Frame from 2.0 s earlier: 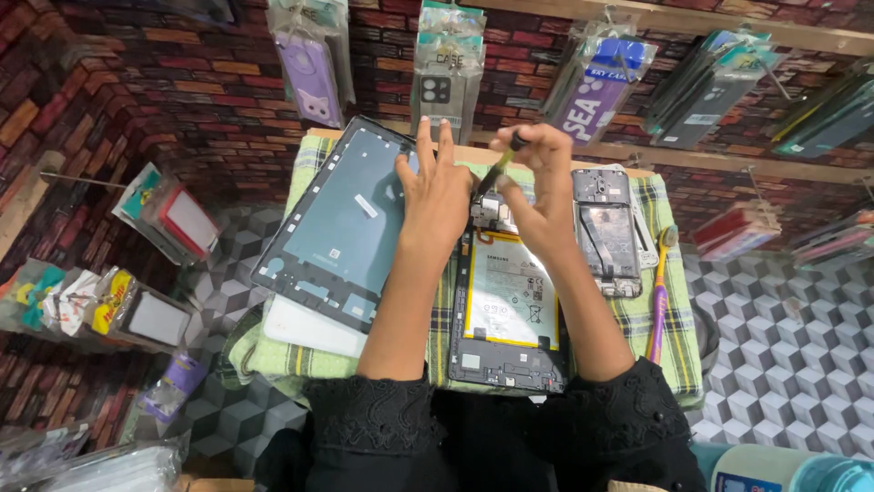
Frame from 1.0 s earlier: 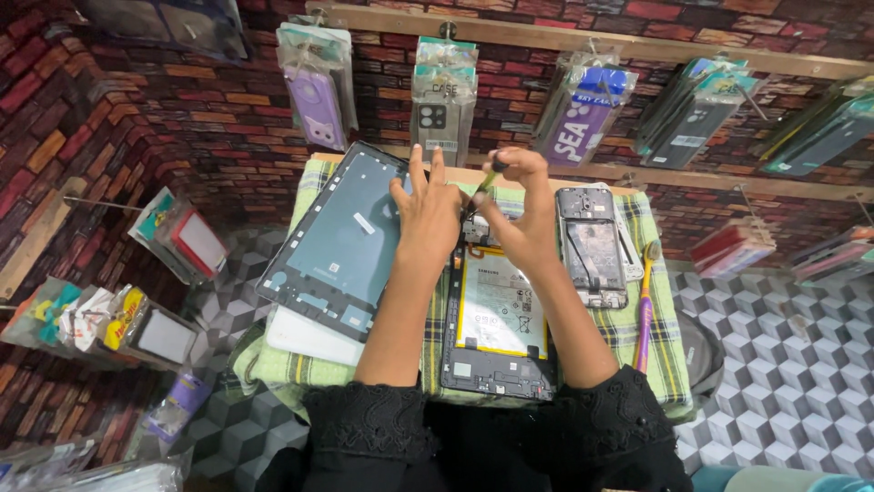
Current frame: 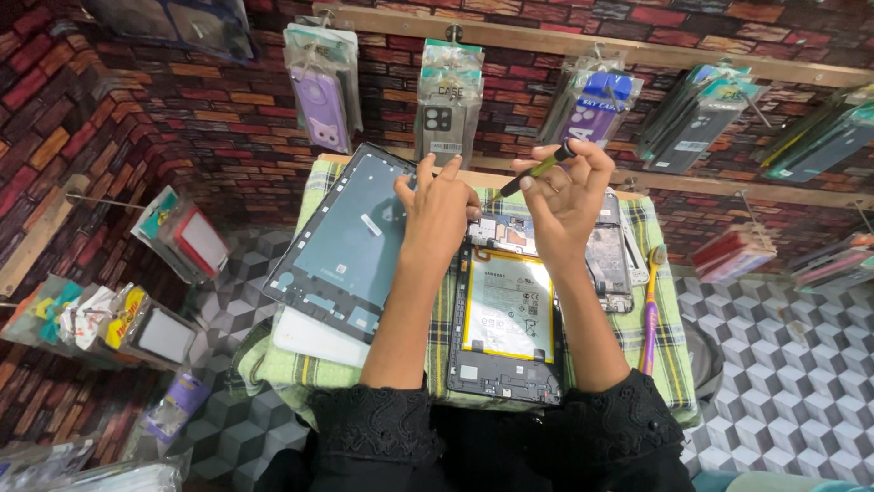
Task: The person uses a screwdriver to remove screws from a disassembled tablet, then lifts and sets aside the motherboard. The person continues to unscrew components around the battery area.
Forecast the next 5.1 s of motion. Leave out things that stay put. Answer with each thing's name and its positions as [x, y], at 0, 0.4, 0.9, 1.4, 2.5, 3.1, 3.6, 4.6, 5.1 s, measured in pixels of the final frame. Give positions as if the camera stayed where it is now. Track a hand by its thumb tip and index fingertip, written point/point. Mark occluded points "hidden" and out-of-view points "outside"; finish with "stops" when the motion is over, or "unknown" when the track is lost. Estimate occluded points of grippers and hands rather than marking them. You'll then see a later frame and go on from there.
green and black screwdriver: [534, 171] [546, 168] [557, 167] [547, 187] [533, 192] [531, 195] [531, 198] [543, 214] [535, 214]
left hand: [471, 212]/[476, 208] [399, 185]/[408, 181] [421, 184]/[425, 176] [497, 246]/[503, 228] [501, 246]/[507, 223] [503, 247]/[505, 223] [504, 250]/[504, 224] [493, 243]/[501, 219] [460, 223]/[461, 214]
right hand: [527, 181]/[570, 145] [540, 174]/[589, 136] [551, 167]/[607, 131] [529, 197]/[561, 146] [517, 204]/[542, 152] [515, 206]/[537, 156] [527, 211]/[539, 159] [549, 221]/[566, 188] [530, 225]/[554, 188]

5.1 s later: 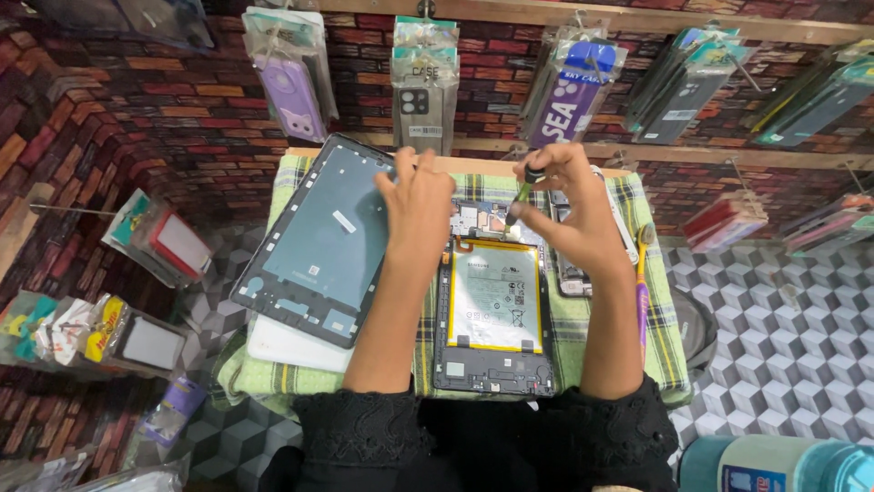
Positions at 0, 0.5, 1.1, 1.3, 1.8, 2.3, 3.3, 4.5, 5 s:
green and black screwdriver: [520, 197] [524, 197] [524, 199] [526, 195] [518, 191] [517, 197] [515, 196] [573, 170] [570, 173]
left hand: [445, 209]/[446, 200] [455, 209]/[460, 196] [457, 211]/[459, 196] [457, 210]/[458, 196] [457, 210]/[457, 197] [455, 215]/[455, 202] [485, 241]/[491, 224] [390, 191]/[387, 195] [403, 184]/[399, 185]
right hand: [516, 209]/[538, 169] [526, 210]/[547, 170] [523, 206]/[545, 174] [516, 204]/[546, 173] [506, 208]/[528, 164] [517, 207]/[529, 172] [505, 208]/[537, 162] [559, 183]/[595, 137] [556, 183]/[591, 139]

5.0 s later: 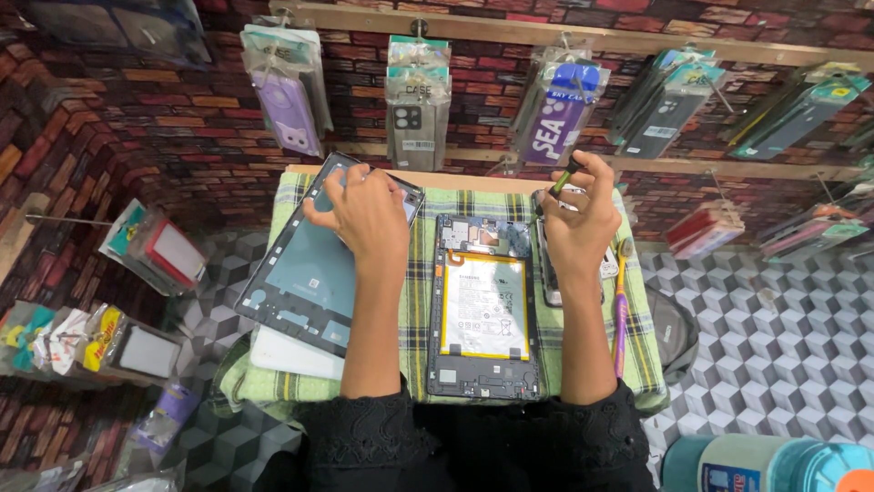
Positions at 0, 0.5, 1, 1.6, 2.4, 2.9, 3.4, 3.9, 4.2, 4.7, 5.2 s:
green and black screwdriver: [557, 186] [554, 187] [556, 191] [561, 192] [556, 191] [560, 184] [562, 183] [566, 180] [521, 209] [528, 202] [527, 201]
left hand: [397, 194]/[393, 196] [462, 196]/[461, 191] [494, 229]/[495, 222] [487, 235]/[486, 233] [485, 236]/[484, 230] [486, 235]/[484, 230] [491, 235]/[489, 218] [452, 195]/[450, 196] [379, 186]/[386, 196] [400, 189]/[400, 186] [443, 185]/[439, 183]
right hand: [544, 195]/[577, 154] [545, 193]/[571, 160] [556, 189]/[578, 161] [559, 188]/[582, 170] [562, 194]/[578, 170] [550, 198]/[583, 159] [553, 193]/[595, 151] [547, 188]/[609, 146] [508, 228]/[529, 176] [511, 219]/[537, 166] [511, 215]/[537, 164]

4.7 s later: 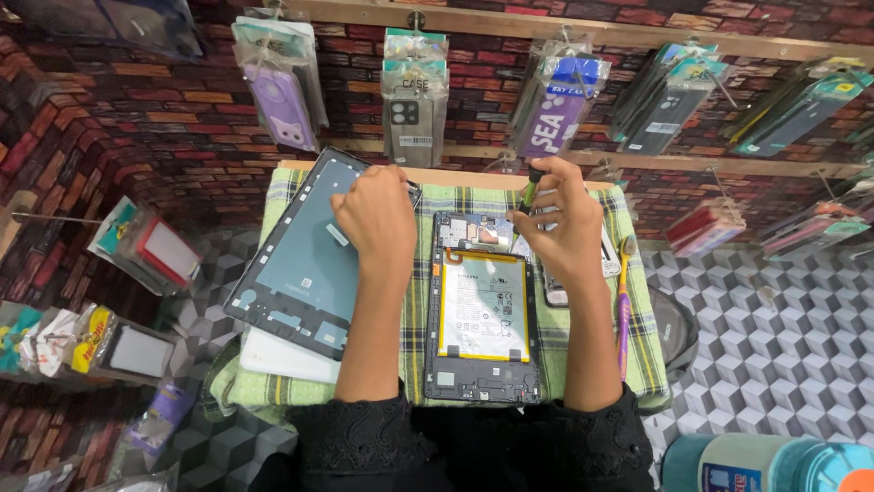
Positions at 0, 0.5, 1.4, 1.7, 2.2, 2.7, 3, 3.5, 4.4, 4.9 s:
left hand: [397, 186]/[397, 183] [440, 182]/[437, 180] [465, 202]/[458, 200] [461, 204]/[455, 204] [432, 205]/[441, 194] [436, 209]/[443, 197] [460, 211]/[448, 202] [461, 211]/[450, 200] [458, 217]/[449, 201] [467, 245]/[452, 207]
right hand: [510, 217]/[536, 162] [510, 213]/[536, 160] [522, 211]/[544, 173] [526, 203]/[548, 175] [522, 201]/[545, 175] [535, 205]/[548, 172] [535, 201]/[553, 173] [548, 197]/[563, 174] [521, 201]/[533, 181] [522, 202]/[541, 173]

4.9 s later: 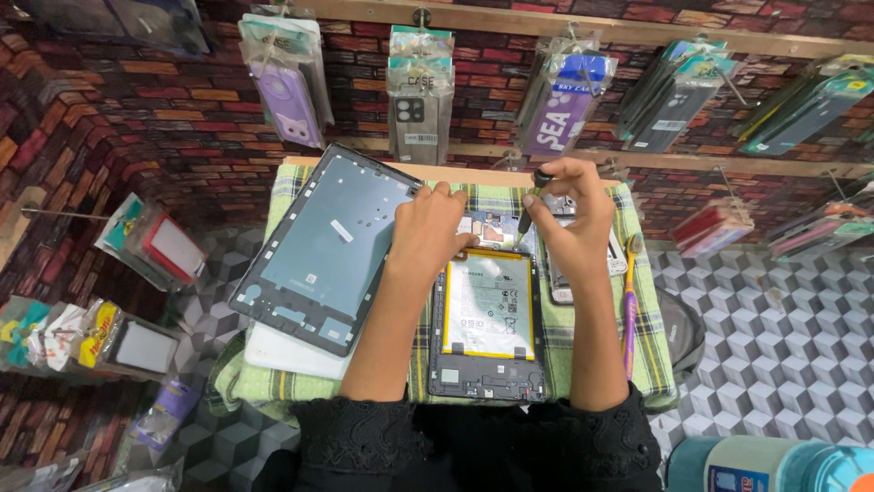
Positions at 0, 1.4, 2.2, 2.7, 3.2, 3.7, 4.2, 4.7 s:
green and black screwdriver: [531, 204] [549, 197] [567, 186] [557, 191] [539, 197] stops
opened tablet with yellow-edged battery: [488, 303] [488, 303] [488, 303] [488, 303] [488, 303] [488, 303] [490, 307] [497, 325]
left hand: [472, 243]/[457, 205] [505, 241]/[505, 234] [378, 199]/[383, 194] [474, 250]/[472, 212] [481, 238]/[484, 218] [480, 242]/[485, 219] [463, 239]/[480, 215] [488, 256]/[485, 220]
right hand: [528, 200]/[547, 171] [554, 188]/[593, 168] [573, 175]/[610, 160] [562, 179]/[601, 161] [542, 184]/[577, 165] stops

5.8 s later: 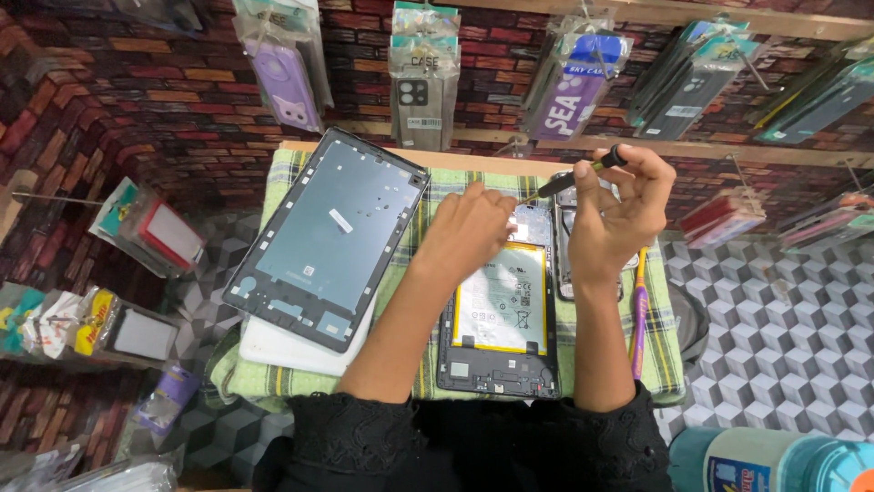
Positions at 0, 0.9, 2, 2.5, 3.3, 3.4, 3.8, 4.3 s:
green and black screwdriver: [575, 176] [584, 174] [575, 162] [577, 163] [588, 171] [587, 172] [557, 171] [547, 200]
left hand: [511, 231]/[502, 213] [517, 265]/[494, 200] [519, 272]/[502, 202] [516, 281]/[505, 199] [496, 279]/[490, 191] [496, 279]/[489, 193] stops
right hand: [581, 164]/[623, 148] [588, 159]/[630, 148] [561, 168]/[617, 125] [564, 172]/[624, 121] [578, 174]/[641, 133] [578, 168]/[642, 136] [529, 186]/[586, 131] [510, 200]/[512, 216]

